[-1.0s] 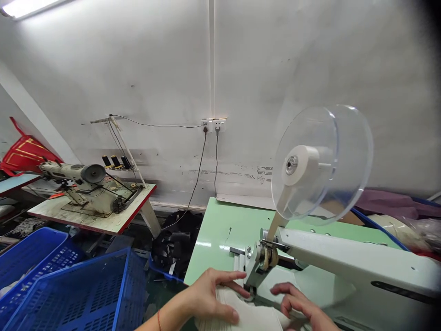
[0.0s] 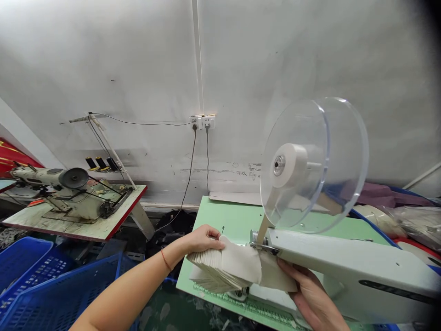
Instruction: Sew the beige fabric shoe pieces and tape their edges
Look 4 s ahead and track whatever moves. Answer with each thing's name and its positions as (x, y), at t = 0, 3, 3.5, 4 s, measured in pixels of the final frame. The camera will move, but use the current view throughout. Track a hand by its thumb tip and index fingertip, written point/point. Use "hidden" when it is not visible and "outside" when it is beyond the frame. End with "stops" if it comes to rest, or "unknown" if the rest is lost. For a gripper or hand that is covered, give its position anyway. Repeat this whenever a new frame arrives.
stack of beige fabric shoe pieces: (233, 267) (236, 321) (235, 312) (239, 289)
single beige fabric shoe piece: (260, 265) (255, 254) stops
left hand: (226, 248)/(217, 249) (240, 328)/(232, 274) (237, 303)/(237, 285) (229, 272)/(227, 265)

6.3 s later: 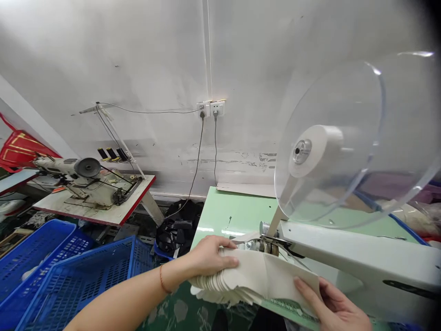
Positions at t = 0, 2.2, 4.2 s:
stack of beige fabric shoe pieces: (247, 278) (244, 275) (246, 266)
left hand: (238, 265)/(238, 254) (239, 261)/(240, 251) (240, 246)/(233, 251)

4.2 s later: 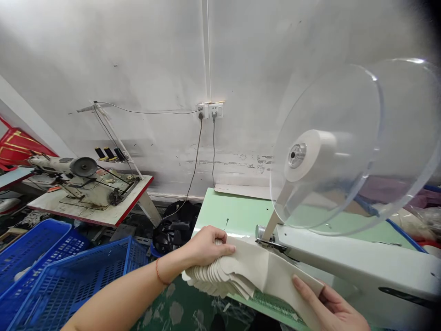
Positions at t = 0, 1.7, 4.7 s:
right hand: (295, 278)/(292, 271) (291, 274)/(294, 272) (292, 270)/(292, 267)

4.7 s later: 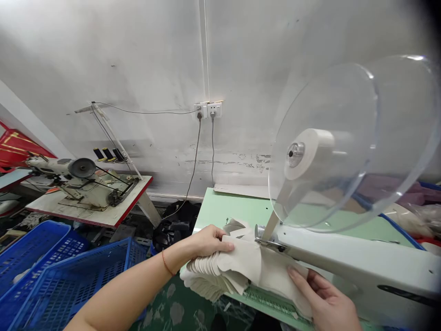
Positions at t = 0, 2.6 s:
stack of beige fabric shoe pieces: (236, 268) (229, 257)
left hand: (238, 251)/(229, 254) (232, 240)/(225, 245)
right hand: (291, 268)/(292, 266) (287, 255)/(285, 256)

